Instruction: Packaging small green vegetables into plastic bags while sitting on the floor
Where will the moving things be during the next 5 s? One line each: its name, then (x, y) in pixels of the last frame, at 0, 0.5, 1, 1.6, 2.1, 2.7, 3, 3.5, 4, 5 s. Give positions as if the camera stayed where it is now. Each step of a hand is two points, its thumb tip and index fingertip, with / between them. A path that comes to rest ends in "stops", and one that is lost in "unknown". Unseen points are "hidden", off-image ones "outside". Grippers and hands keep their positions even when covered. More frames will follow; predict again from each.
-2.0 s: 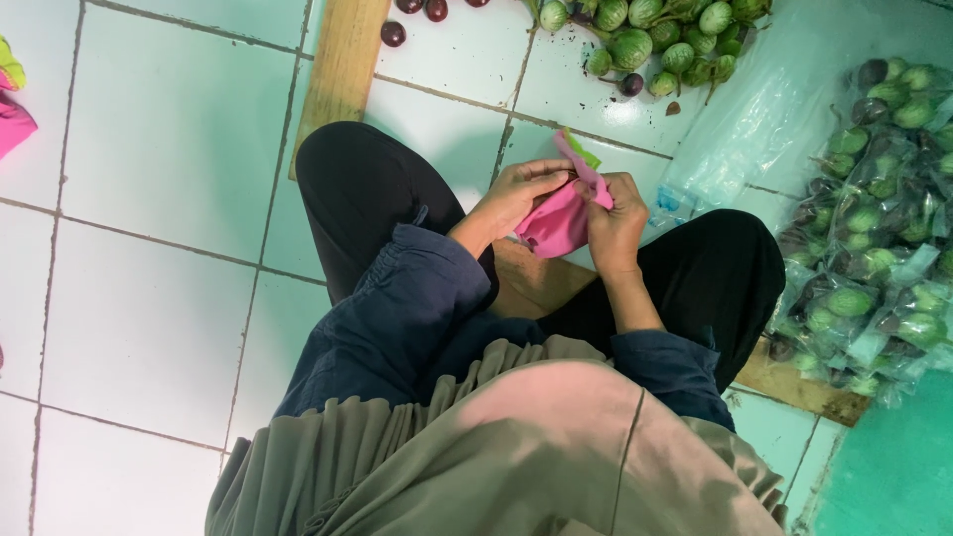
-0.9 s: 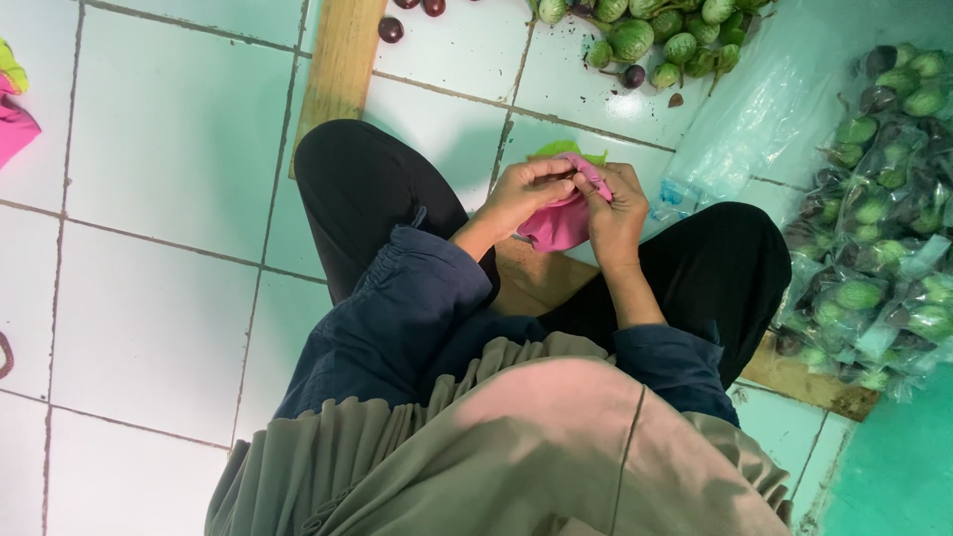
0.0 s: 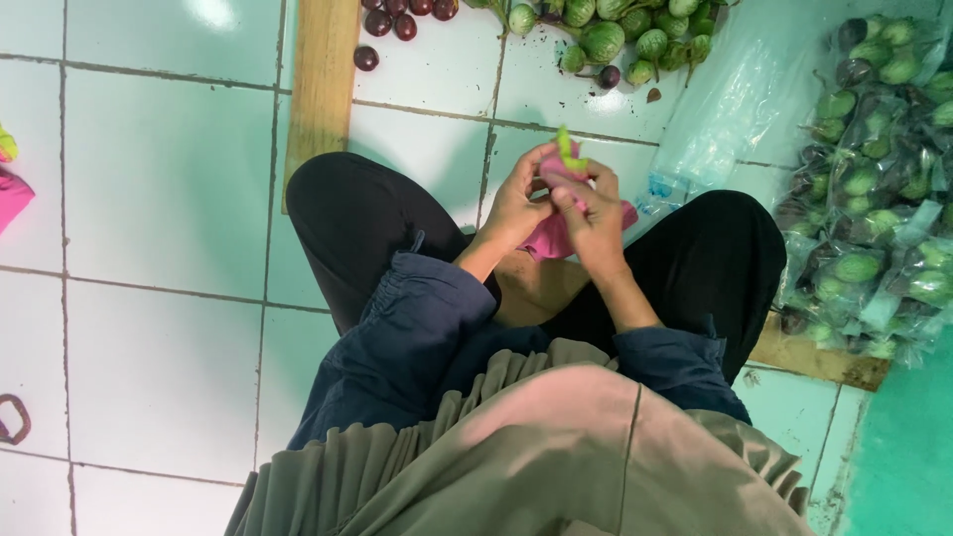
pink cloth with yellow-green trim: (564, 208) (555, 208) (560, 221) (562, 214) (563, 243) stops
dark reddish-brown round vegetable: (541, 189) hidden hidden hidden (551, 191) (538, 209) (532, 208) (687, 112) (726, 93) (527, 222)
clear plastic bag: hidden hidden hidden hidden hidden hidden hidden hidden (694, 115) (497, 141)
left hand: (564, 201)/(551, 143) (548, 177)/(540, 159) (554, 178)/(565, 179) (565, 177)/(571, 171) (539, 185)/(545, 181) (539, 201)/(534, 183) (536, 206)/(534, 187) (579, 172)/(577, 156) (593, 199)/(593, 186) (482, 132)/(485, 124)
right hand: (558, 187)/(552, 172) (544, 194)/(552, 164) (560, 192)/(559, 179) (558, 176)/(557, 156) (557, 204)/(560, 191) (539, 227)/(544, 203) (540, 225)/(541, 201) (688, 116)/(711, 100) (733, 87)/(743, 101) (532, 245)/(528, 209)

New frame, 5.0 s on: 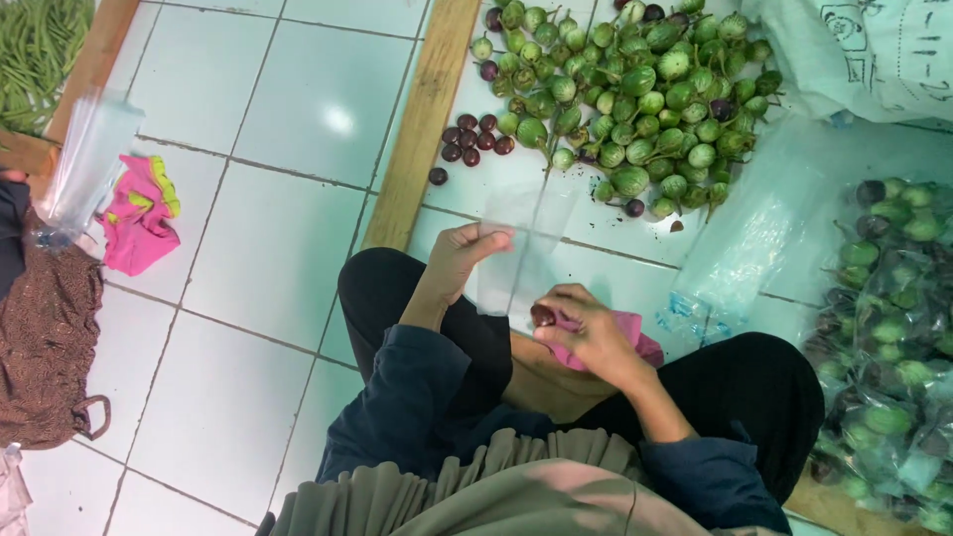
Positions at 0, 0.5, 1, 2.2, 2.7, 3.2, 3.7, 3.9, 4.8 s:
pink cloth with yellow-green trim: (608, 339) (608, 339) (608, 339) (608, 339) (608, 339) (586, 336) (597, 341) (590, 331) (584, 311)
dark reddish-brown round vegetable: (543, 316) (644, 267) (620, 277) hidden (547, 268) (536, 259) stops
dark reddish-brown round vegetable: (438, 176) (438, 176) (438, 176) (438, 176) (438, 176) (455, 180) (472, 185) (480, 187) hidden
clear plastic bag: (521, 246) (573, 280) (568, 301) (571, 305) (563, 216) (524, 205) stops
left hand: (505, 238)/(510, 232) (553, 281)/(550, 272) (573, 294)/(569, 285) (583, 281)/(591, 283) (554, 163)/(565, 152) (458, 188)/(451, 173) (451, 181)/(453, 185) (487, 191)/(483, 179) (558, 287)/(563, 287)
right hand: (537, 334)/(538, 304) (626, 286)/(655, 249) (618, 290)/(628, 262) (608, 286)/(600, 271) (615, 281)/(610, 267) (567, 332)/(567, 307) (574, 336)/(567, 330) (581, 305)/(574, 301) (575, 290)/(573, 286)

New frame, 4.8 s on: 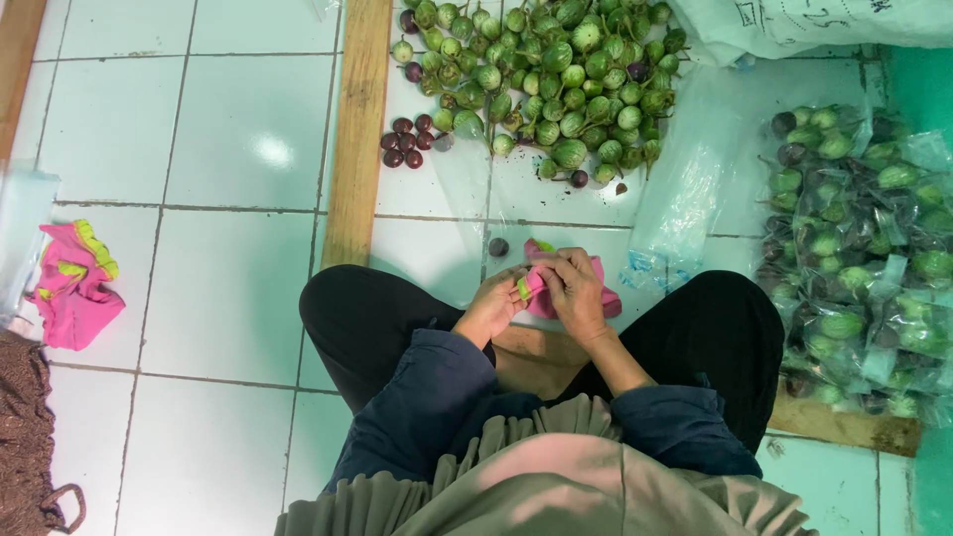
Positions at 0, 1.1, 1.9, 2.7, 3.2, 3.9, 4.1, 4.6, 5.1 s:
pink cloth with yellow-green trim: (554, 286) (568, 277) (561, 280) (536, 290) (533, 289) (532, 290) (533, 287) (533, 289) (534, 279)
right hand: (541, 267)/(537, 263) (517, 292)/(525, 279) (527, 286)/(530, 262) (523, 289)/(525, 262) (526, 277)/(529, 260) (535, 275)/(527, 267) (520, 287)/(517, 269) (531, 274)/(530, 268) (522, 285)/(527, 260)

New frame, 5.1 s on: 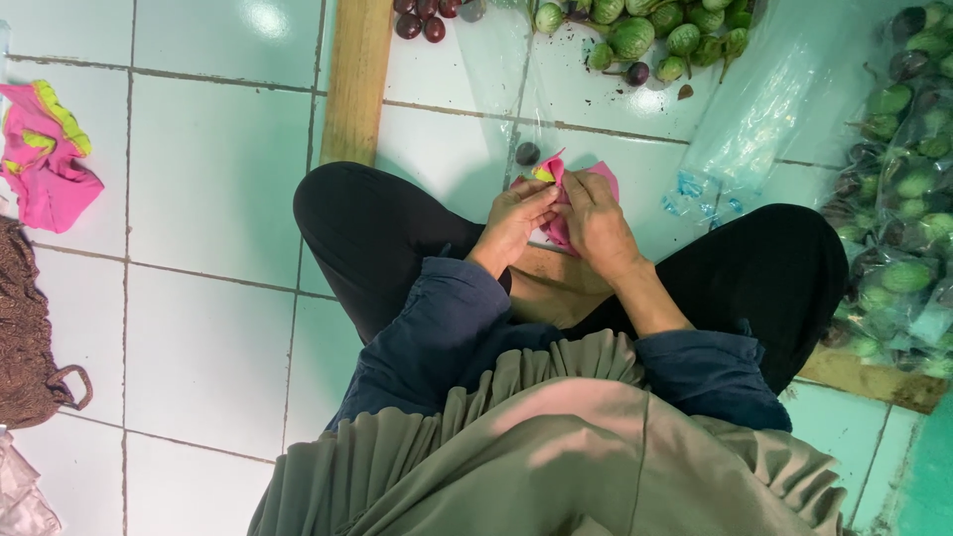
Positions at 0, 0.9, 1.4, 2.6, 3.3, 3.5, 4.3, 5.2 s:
pink cloth with yellow-green trim: (569, 198) (569, 209) (574, 196) (576, 210) (586, 220) stops
dark reddish-brown round vegetable: hidden hidden (548, 197) hidden (599, 175) (595, 186) (719, 144) (607, 162)
clear plastic bag: (506, 91) (506, 91) (506, 91) (506, 91) (507, 84) (529, 80) (589, 156) (617, 171)
left hand: (559, 193)/(557, 184) (563, 197)/(558, 187) (544, 178)/(557, 182) (565, 176)/(565, 192) (486, 51)/(483, 50) (516, 61)/(516, 62) (579, 146)/(575, 140) (597, 165)/(600, 158)
right hand: (553, 205)/(563, 175) (565, 196)/(566, 190) (539, 211)/(553, 177) (553, 198)/(557, 174) (589, 180)/(563, 160) (577, 200)/(569, 183) (703, 154)/(702, 129) (674, 157)/(672, 132)

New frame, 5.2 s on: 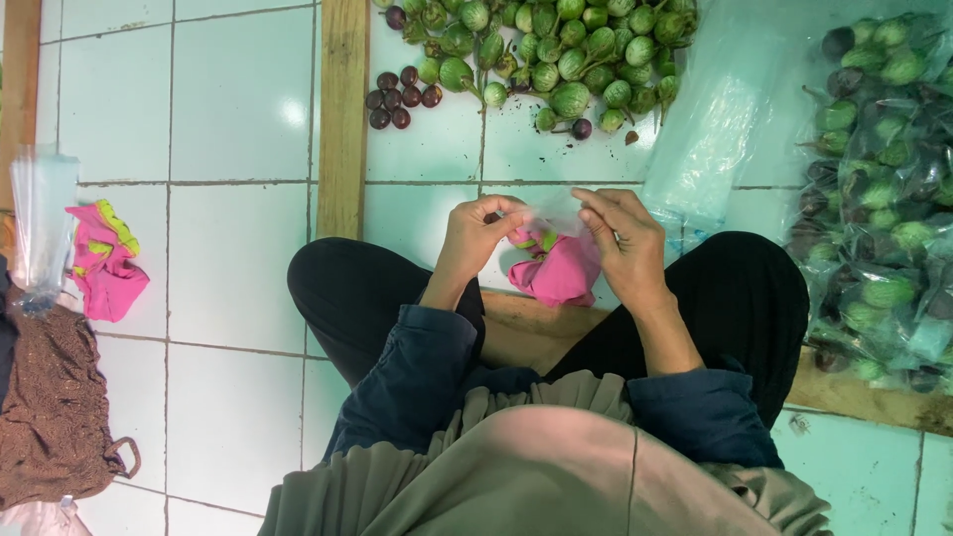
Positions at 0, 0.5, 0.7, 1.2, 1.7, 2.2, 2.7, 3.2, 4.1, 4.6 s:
pink cloth with yellow-green trim: (557, 268) (552, 264) (547, 260) (544, 260) (541, 262) (551, 251) (542, 226) (548, 226) (543, 232) (553, 233)
dark reddish-brown round vegetable: hidden (475, 232) (444, 225) hidden hidden hidden (442, 215) stops
dark reddish-brown round vegetable: (531, 221) (494, 230) (466, 225) hidden hidden hidden (462, 216) stops
clear plastic bag: (551, 223) (468, 202) (442, 181) (458, 133) (453, 144) (449, 154) stops
small pale green eggplant: (494, 94) (494, 94) (494, 94) (494, 94) (496, 113) (497, 134) (514, 222) (514, 225) (513, 229) hidden
left hand: (528, 221)/(531, 214) (448, 205)/(446, 200) (420, 159)/(420, 162) (471, 120)/(480, 106) (490, 113)/(491, 81) (505, 147)/(501, 120) (513, 236)/(512, 198) (523, 241)/(527, 217) (505, 226)/(514, 219) (524, 249)/(525, 243)
right hand: (584, 208)/(576, 188) (555, 234)/(567, 218) (541, 263)/(549, 234) (544, 260)/(548, 251) (551, 275)/(561, 236) (562, 238)/(550, 231) (562, 222)/(547, 212) (527, 233)/(514, 217) (548, 215)/(551, 194) (506, 247)/(505, 234)

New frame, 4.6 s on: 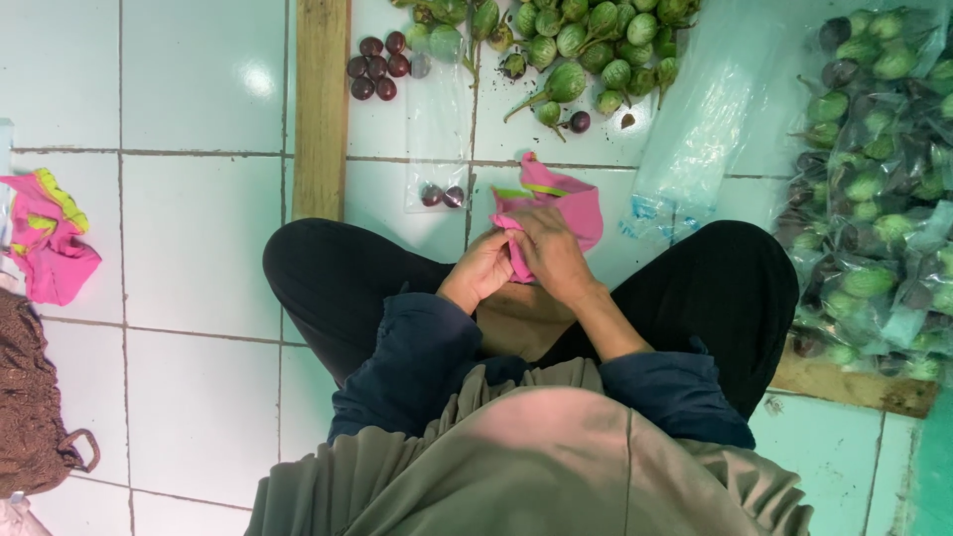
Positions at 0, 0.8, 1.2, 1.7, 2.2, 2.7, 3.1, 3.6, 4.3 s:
pink cloth with yellow-green trim: (551, 216) (532, 223) (533, 224) (536, 234) (529, 236) (529, 245) stops
clear plastic bag: (439, 131) (439, 131) (439, 131) (439, 131) (439, 131) (450, 124) (483, 160) (483, 185) (458, 179)
small pale green eggplant: hidden hidden hidden (526, 237) (526, 229) (521, 231) (547, 195) (515, 149) (451, 198)
left hand: (515, 231)/(517, 225) (516, 214)/(518, 206) (526, 227)/(528, 227) (529, 232)/(527, 223) (529, 216)/(519, 200) (438, 107)/(426, 105) (464, 157)/(467, 153) (462, 183)/(463, 176) (446, 166)/(449, 158)
right hand: (503, 230)/(502, 215) (521, 213)/(527, 197) (546, 196)/(543, 211) (534, 213)/(540, 205) (533, 205)/(531, 215) (523, 210)/(523, 215) (566, 180)/(563, 192) (526, 137)/(526, 136) (476, 155)/(466, 145)

